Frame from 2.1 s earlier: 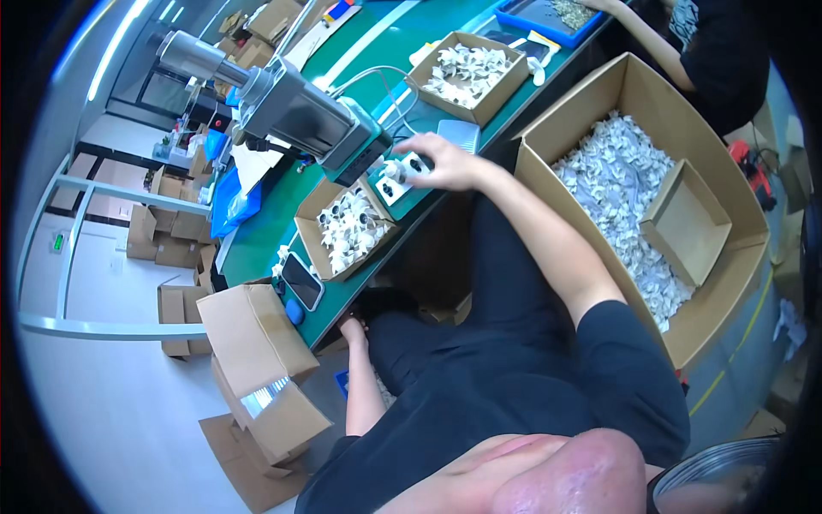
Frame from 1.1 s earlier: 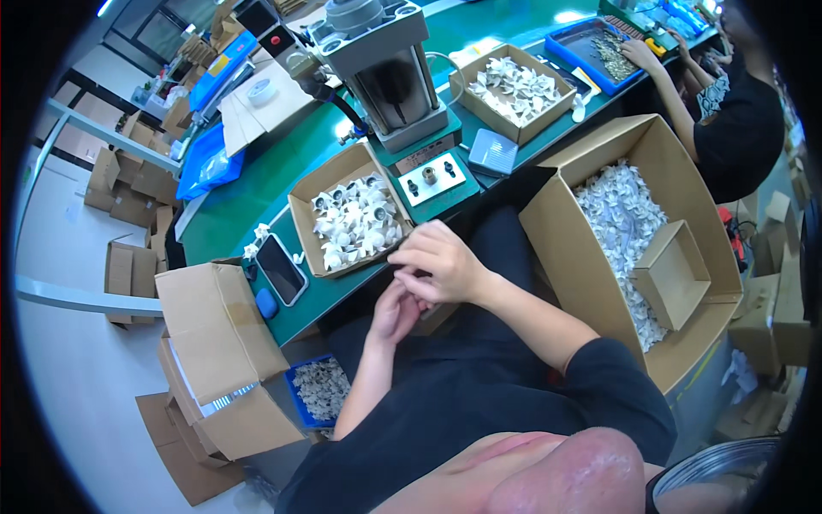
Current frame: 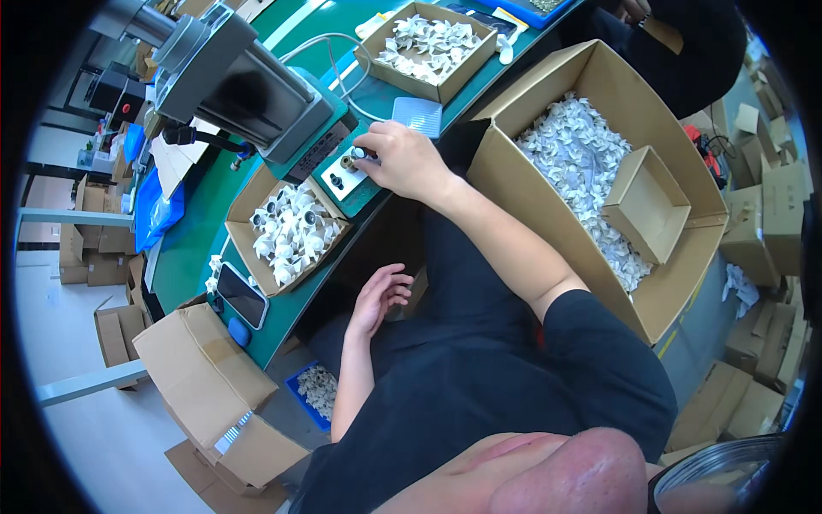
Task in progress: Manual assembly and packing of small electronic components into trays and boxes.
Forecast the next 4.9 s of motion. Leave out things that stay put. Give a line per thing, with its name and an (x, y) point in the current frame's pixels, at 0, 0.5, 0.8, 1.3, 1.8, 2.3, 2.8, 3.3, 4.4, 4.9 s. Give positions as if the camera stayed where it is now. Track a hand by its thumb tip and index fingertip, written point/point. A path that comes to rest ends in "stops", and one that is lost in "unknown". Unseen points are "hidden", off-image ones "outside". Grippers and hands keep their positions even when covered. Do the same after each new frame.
metal ring: (358, 153) (341, 160) (337, 163) (332, 175) (332, 175) (332, 175) (332, 175) (332, 175) (332, 175) hidden
white plastic fan impeller: hidden hidden hidden hidden hidden hidden (404, 126) (413, 126) (423, 105) (368, 138)
left hand: (385, 274)/(401, 265) (413, 295)/(416, 297) (414, 289)/(417, 292) (417, 283)/(420, 285) (423, 276)/(427, 279) (422, 280)/(426, 282) (424, 278)/(428, 281) (431, 277)/(431, 279) (424, 279)/(423, 283) (418, 286)/(418, 290)
right hand: (360, 162)/(362, 145) (342, 174)/(347, 158) (344, 171)/(353, 153) (426, 48)/(426, 42) (430, 47)/(435, 37) (393, 42)/(399, 46) (369, 117)/(367, 119) (391, 125)/(397, 122) (434, 85)/(431, 73) (354, 156)/(359, 132)

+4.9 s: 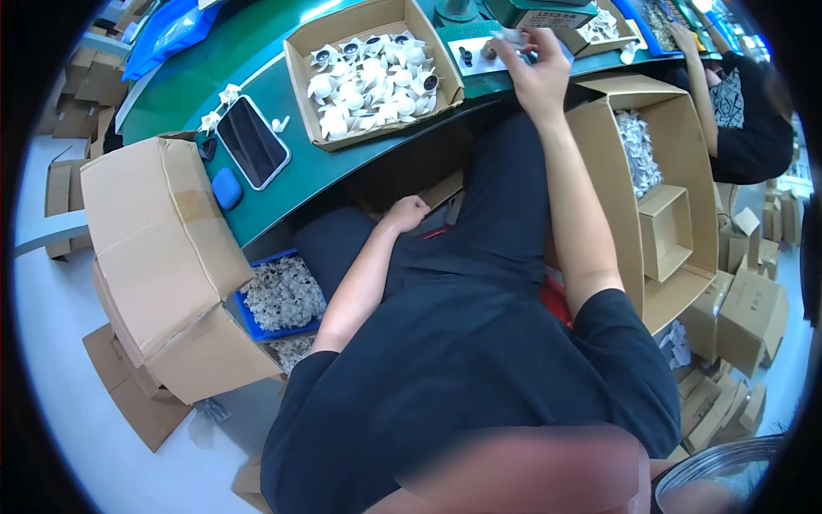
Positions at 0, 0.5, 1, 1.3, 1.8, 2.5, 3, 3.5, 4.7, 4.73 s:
stack of metal rings: hidden hidden hidden hidden hidden hidden (154, 253) (155, 257) (392, 257) (399, 256)
left hand: (427, 207)/(423, 212) (373, 213)/(375, 202) (155, 303)/(145, 285) (223, 246)/(207, 224) (153, 281)/(150, 281) (182, 302)/(172, 310) (159, 253)/(152, 261) (159, 253)/(153, 262) (396, 211)/(432, 233) (401, 203)/(436, 228)
right hand: (498, 46)/(514, 32) (446, 81)/(447, 68) (483, 146)/(483, 143) (474, 141)/(475, 138) (483, 127)/(484, 126) (479, 128)/(481, 127) (474, 134)/(477, 132) (478, 137)/(480, 136) (426, 229)/(399, 207) (432, 221)/(408, 199)

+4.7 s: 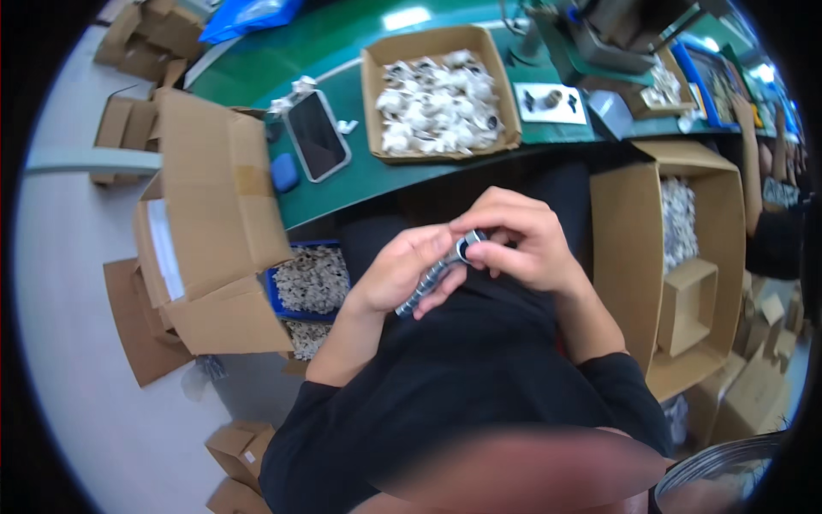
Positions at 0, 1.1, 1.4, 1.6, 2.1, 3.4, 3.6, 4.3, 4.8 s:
stack of metal rings: (433, 278) (445, 255) (447, 253) (446, 252) (448, 250) (444, 244) (447, 244) (450, 240) (445, 262)
metal ring: (467, 248) (563, 100) (563, 100) (563, 100) (563, 100) hidden hidden hidden hidden
white plastic fan impeller: hidden hidden (676, 77) (663, 102) (578, 101) (557, 92) (561, 90) (578, 111) hidden
left hand: (447, 231)/(472, 261) (455, 231)/(462, 250) (454, 224)/(462, 241) (453, 223)/(461, 240) (455, 222)/(462, 238) (452, 217)/(459, 233) (455, 216)/(461, 233) (452, 214)/(461, 228) (449, 229)/(461, 251)
right hand: (469, 255)/(453, 230) (675, 85)/(679, 73) (674, 79)/(677, 74) (669, 78)/(662, 75) (587, 97)/(578, 99) (569, 89)/(575, 112) (596, 63)/(597, 65) (553, 118)/(577, 101) (468, 232)/(464, 211)

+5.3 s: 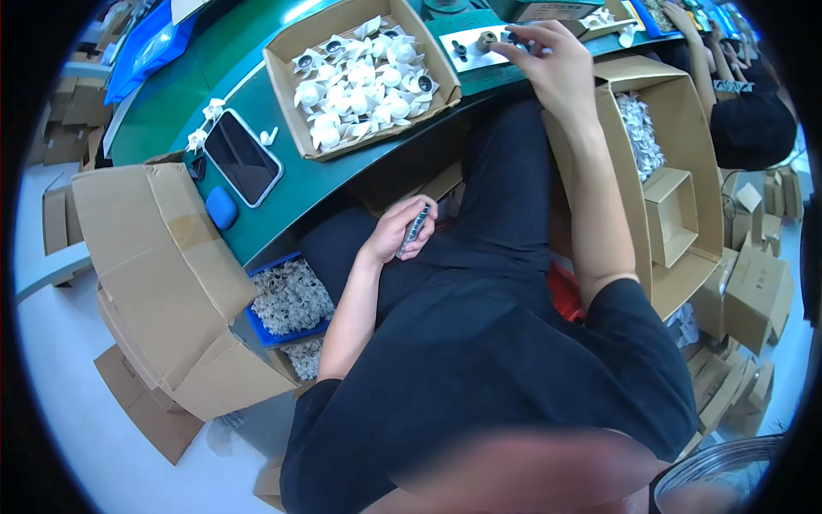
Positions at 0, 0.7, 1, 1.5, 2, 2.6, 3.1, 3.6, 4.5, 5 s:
stack of metal rings: (417, 225) (418, 229) (424, 219) (423, 219) (427, 215) (430, 210) (430, 211) (423, 205) (425, 213) (426, 224)
metal ring: (506, 37) (484, 37) (484, 37) (484, 37) (484, 37) hidden hidden hidden hidden hidden
white plastic fan impeller: hidden hidden hidden (524, 34) (491, 32) (484, 39) (498, 42) (478, 60) hidden hidden
metal ring: hidden hidden hidden hidden hidden hidden hidden hidden (451, 152) (493, 34)
left hand: (420, 200)/(432, 218) (433, 202)/(432, 216) (438, 201)/(436, 215) (437, 201)/(435, 215) (437, 201)/(435, 215) (438, 198)/(435, 213) (438, 194)/(435, 209) (430, 189)/(431, 202) (428, 190)/(447, 211) (434, 201)/(442, 217)
right hand: (496, 54)/(509, 40) outside outside (543, 27)/(546, 21) (493, 45)/(498, 25) (499, 51)/(491, 35) (522, 28)/(522, 16) (465, 67)/(485, 31) (461, 151)/(456, 134) (485, 49)/(498, 48)

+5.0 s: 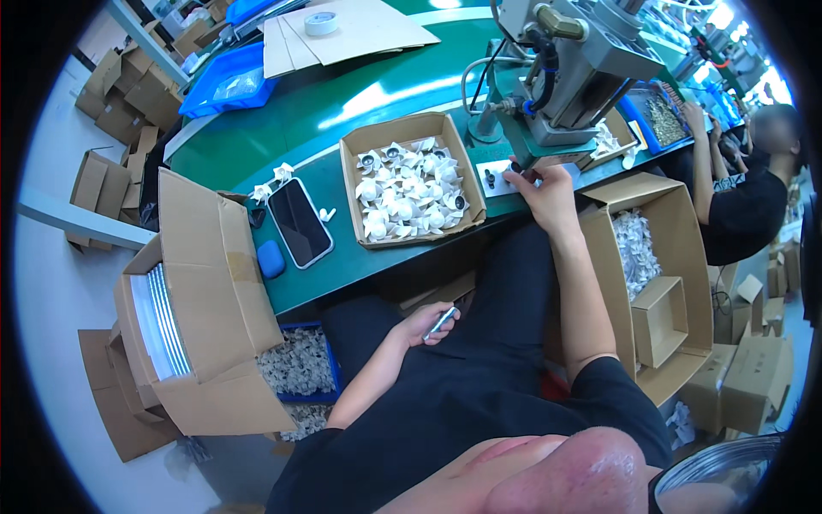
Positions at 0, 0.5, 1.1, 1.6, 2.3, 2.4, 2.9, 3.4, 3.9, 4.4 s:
stack of metal rings: (439, 323) (443, 322) (441, 316) (447, 313) (440, 314) (438, 314) (440, 314) (441, 318) (440, 313) (432, 307)
white plastic fan impeller: hidden hidden hidden hidden hidden (544, 157) (520, 157) (520, 177) (528, 161) (519, 176)
left hand: (449, 303)/(454, 318) (456, 302)/(459, 316) (452, 296)/(456, 309) (457, 295)/(460, 308) (449, 295)/(453, 308) (447, 295)/(452, 308) (448, 292)/(451, 306) (450, 294)/(453, 307) (448, 290)/(452, 304) (432, 284)/(441, 295)
right hand: (508, 178)/(519, 178) (576, 122)/(576, 115) (576, 127)/(574, 130) (570, 123)/(570, 121) (560, 139)/(563, 132) (544, 150)/(548, 146) (524, 166)/(529, 156) (515, 178)/(512, 167) (569, 145)/(562, 145) (529, 179)/(530, 173)

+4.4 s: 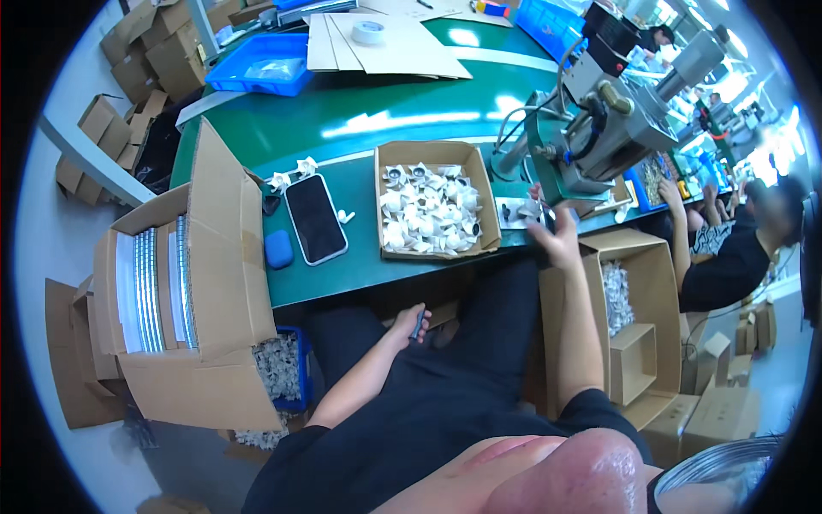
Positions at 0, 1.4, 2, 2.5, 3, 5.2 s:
stack of metal rings: (419, 323) (430, 327) (430, 311) (429, 316) (437, 314) (423, 318)
metal ring: hidden (476, 273) (534, 206) (532, 204) (532, 204) hidden
left hand: (423, 300)/(429, 312) (439, 309)/(446, 328) (434, 292)/(443, 306) (437, 295)/(444, 308) (443, 293)/(449, 307) (433, 297)/(437, 310)
right hand: (539, 214)/(541, 209) (474, 276)/(477, 263) (535, 201)/(541, 191) (555, 209)/(560, 207) (587, 173)/(595, 160) (531, 215)/(533, 196)

